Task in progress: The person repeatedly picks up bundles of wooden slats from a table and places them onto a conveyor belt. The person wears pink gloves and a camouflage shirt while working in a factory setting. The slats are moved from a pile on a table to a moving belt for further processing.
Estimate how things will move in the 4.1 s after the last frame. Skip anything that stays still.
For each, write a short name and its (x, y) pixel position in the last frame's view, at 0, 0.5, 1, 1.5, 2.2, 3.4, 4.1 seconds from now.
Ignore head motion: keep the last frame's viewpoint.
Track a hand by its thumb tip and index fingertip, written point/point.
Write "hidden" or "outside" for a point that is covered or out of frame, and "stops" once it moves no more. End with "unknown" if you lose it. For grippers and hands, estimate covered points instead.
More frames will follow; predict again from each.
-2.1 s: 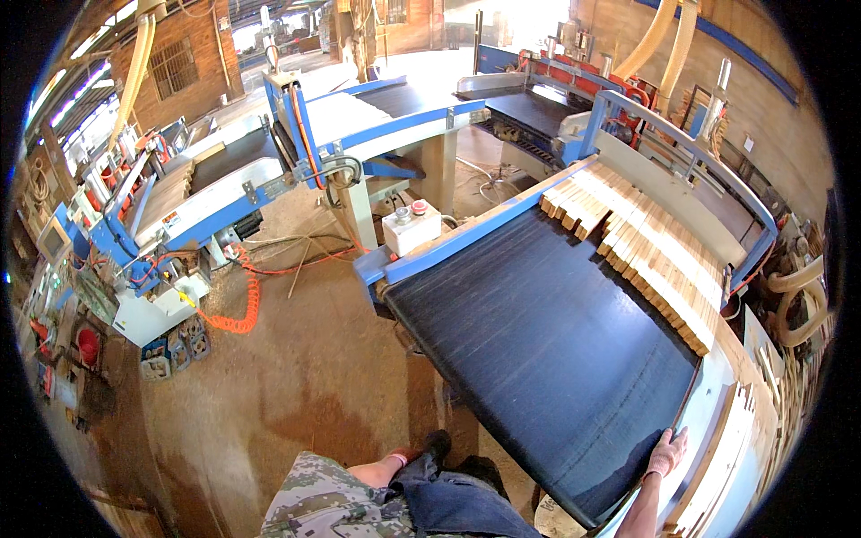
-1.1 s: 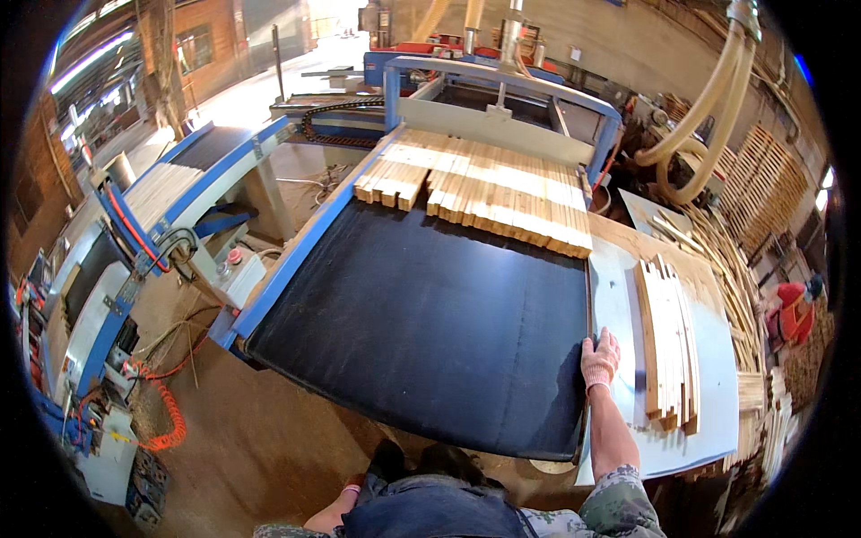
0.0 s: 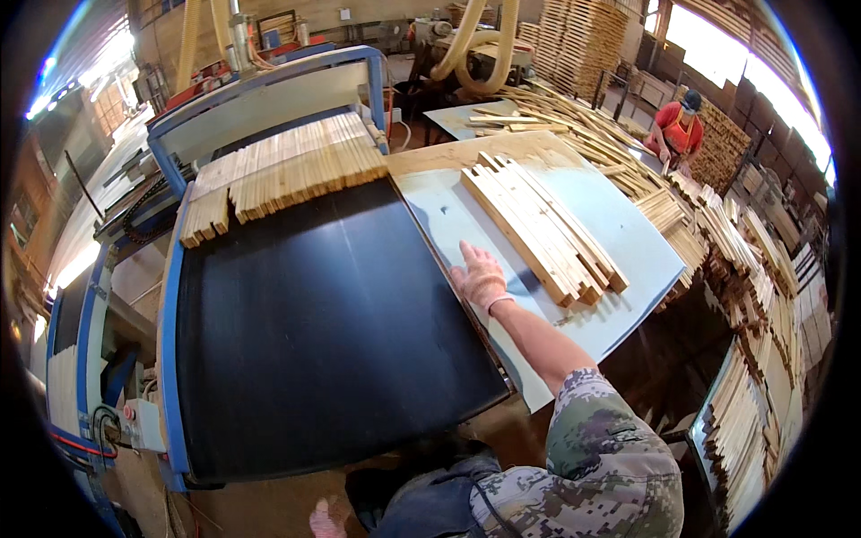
small bundle of wooden slats: (541, 226) (528, 229) (522, 242) (522, 243) (317, 334) (198, 332) hidden
left hand: (327, 499)/(340, 499) (381, 441)/(402, 444) (459, 393)/(467, 401) (493, 329)/(476, 315) (314, 414)/(281, 404) (374, 461)/(374, 464) (516, 418)/(502, 415)
right hand: (457, 268)/(469, 242) (564, 217)/(581, 203) (565, 219)/(575, 217) (543, 222)/(559, 230) (322, 336)/(345, 319) (520, 442)/(523, 441) (570, 506)/(561, 512)

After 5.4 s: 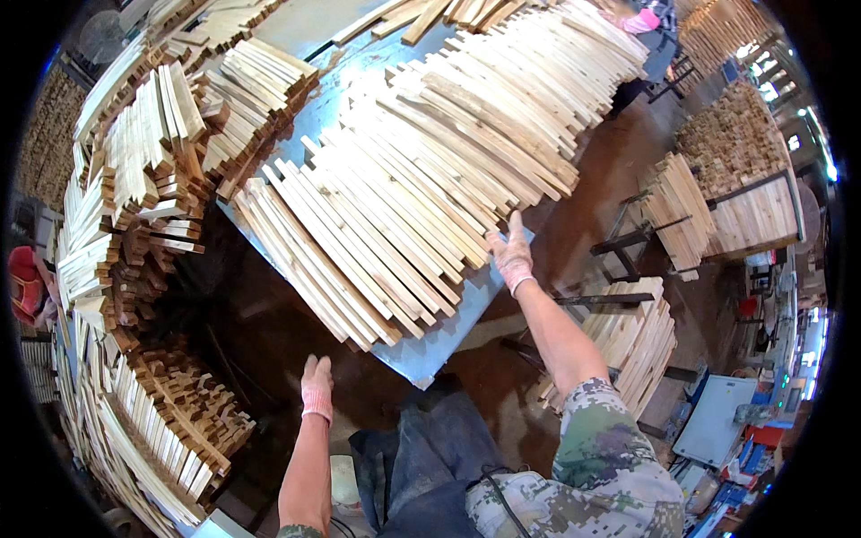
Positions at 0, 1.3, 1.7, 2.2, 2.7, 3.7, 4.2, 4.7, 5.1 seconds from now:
wide bundle of wooden slats: (363, 235) (355, 235) (348, 279) (329, 334) (257, 508) outside outside outside outside
left hand: (325, 360)/(319, 354) (298, 283)/(301, 281) (307, 344)/(313, 332) (318, 414)/(317, 395) outside/(302, 532) outside outside outside outside
right hand: (489, 235)/(517, 213) (443, 196)/(447, 181) (424, 252)/(427, 237) (426, 283)/(418, 271) (292, 393)/(276, 364) outside outside outside outside

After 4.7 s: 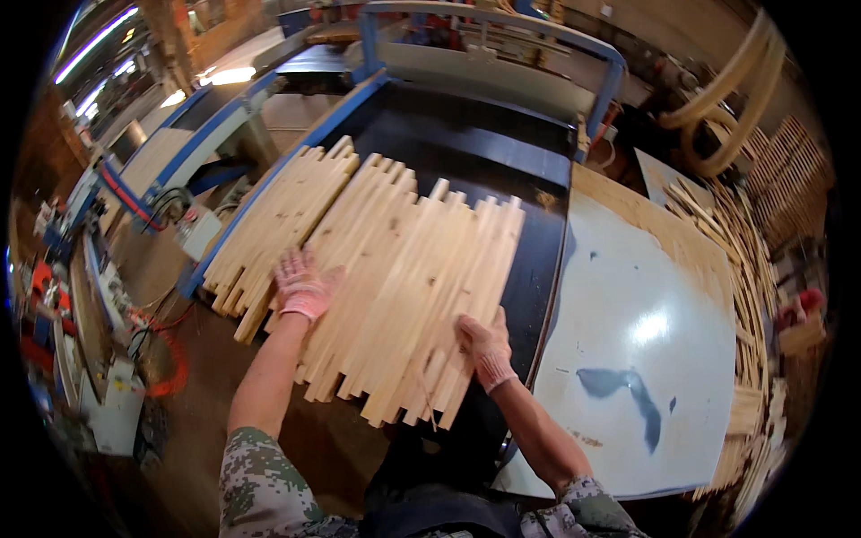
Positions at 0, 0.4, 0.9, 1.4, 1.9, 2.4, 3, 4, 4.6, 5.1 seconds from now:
wide bundle of wooden slats: (397, 293) (393, 287) (409, 290) hidden hidden hidden hidden hidden hidden (411, 270)
left hand: (337, 270)/(302, 246) (324, 261)/(294, 237) (387, 291)/(390, 266) outside outside (696, 516)/(690, 515) (731, 491)/(730, 474) (736, 495)/(734, 480) (733, 503)/(735, 479) (734, 502)/(736, 477)
right hand: (463, 315)/(476, 310) (449, 318)/(483, 318) (455, 483)/(452, 454) outside outside outside unknown

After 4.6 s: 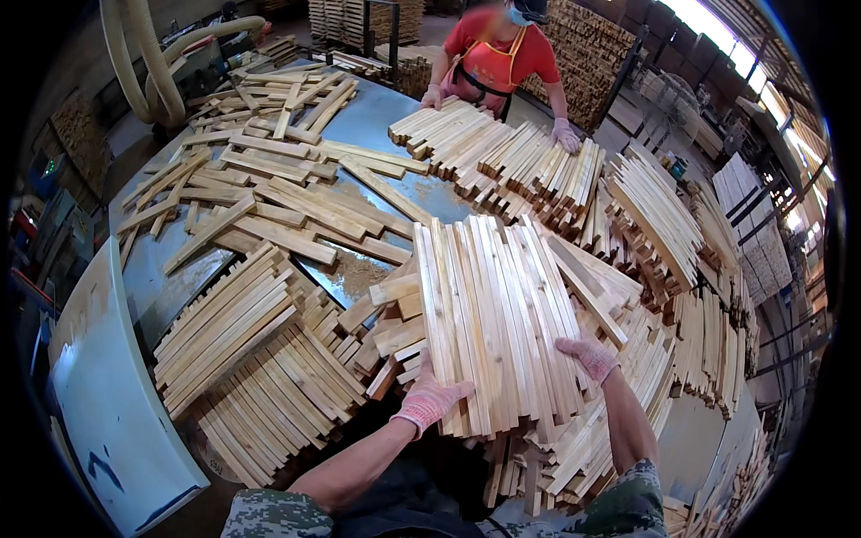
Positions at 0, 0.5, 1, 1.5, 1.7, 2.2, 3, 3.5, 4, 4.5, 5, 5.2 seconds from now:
medium bundle of wooden slats: (498, 323) (492, 321) (489, 342) (474, 356) (474, 359) (466, 367) (133, 471) (103, 494) (85, 469) hidden hidden (78, 459)
left hand: (472, 388)/(431, 348) (469, 390)/(428, 346) (463, 415)/(423, 368) (437, 414)/(399, 356) (428, 418)/(400, 358) (422, 436)/(392, 367) (192, 533)/(150, 482) (138, 525)/(125, 501) (123, 498)/(100, 483) unknown
right hand: (559, 341)/(567, 316) (562, 349)/(558, 326) (563, 369)/(559, 342) (536, 387)/(546, 356) (530, 392)/(542, 352) (532, 408)/(540, 366) (254, 459)/(246, 419) (139, 478)/(133, 447) (113, 456)/(114, 436) (98, 450)/(99, 431) (97, 442)/(102, 419) (99, 446)/(106, 425)

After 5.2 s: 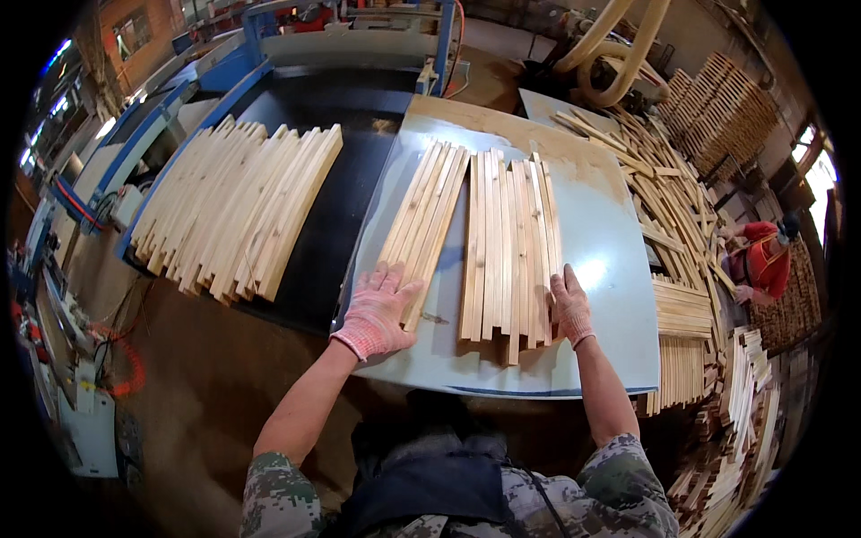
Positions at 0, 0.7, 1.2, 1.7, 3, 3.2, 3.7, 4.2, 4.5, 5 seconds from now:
medium bundle of wooden slats: (511, 249) (510, 250) (509, 241) (491, 225) (475, 233) stops
narrow bunch of wooden slats: (422, 229) (370, 225) (322, 218) (336, 226) stops
left hand: (419, 336)/(418, 282) (380, 250)/(363, 210) (326, 237)/(295, 199) (212, 259)/(190, 236) (141, 226)/(125, 213) (137, 231)/(120, 217) (130, 220)/(115, 208) (136, 232)/(122, 229) (191, 352)/(191, 350) (251, 418)/(254, 421)
right hand: (557, 276)/(570, 268) (555, 290)/(570, 276) (530, 280)/(559, 253) (470, 271)/(474, 240) (374, 240)/(397, 223) (380, 235)/(403, 221) (399, 240)/(417, 224) (394, 240)/(411, 223) stops

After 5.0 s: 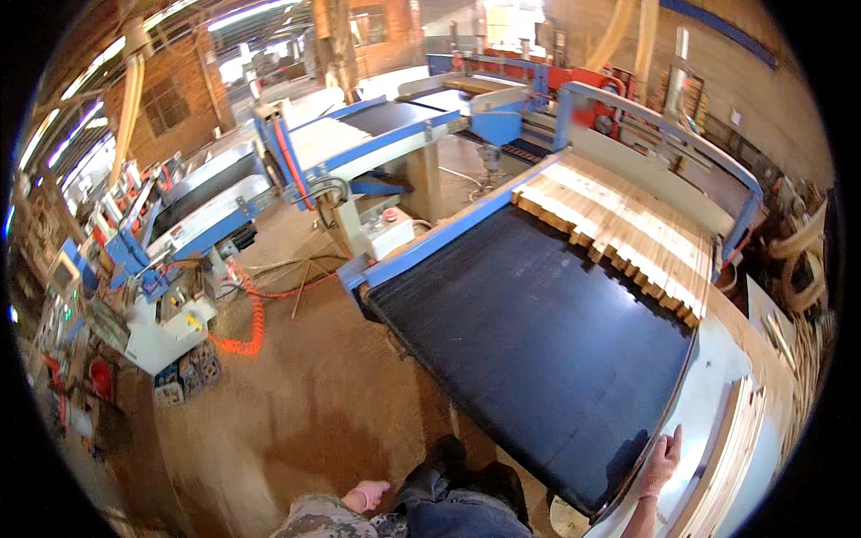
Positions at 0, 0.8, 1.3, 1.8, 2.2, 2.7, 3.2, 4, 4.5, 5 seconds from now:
left hand: (386, 490)/(386, 494) (413, 530)/(408, 536) outside (392, 524)/(387, 526) (391, 533)/outside (387, 526)/(385, 530) outside/(388, 537) (396, 536)/(393, 536) stops
right hand: (665, 441)/(680, 426) (667, 432)/(683, 414) (659, 442)/(674, 421) (656, 457)/(673, 436) (655, 459)/(674, 439) (654, 466)/(674, 448) (649, 471)/(671, 452) (649, 469)/(670, 451) (653, 469)/(672, 452) (649, 475)/(669, 459)

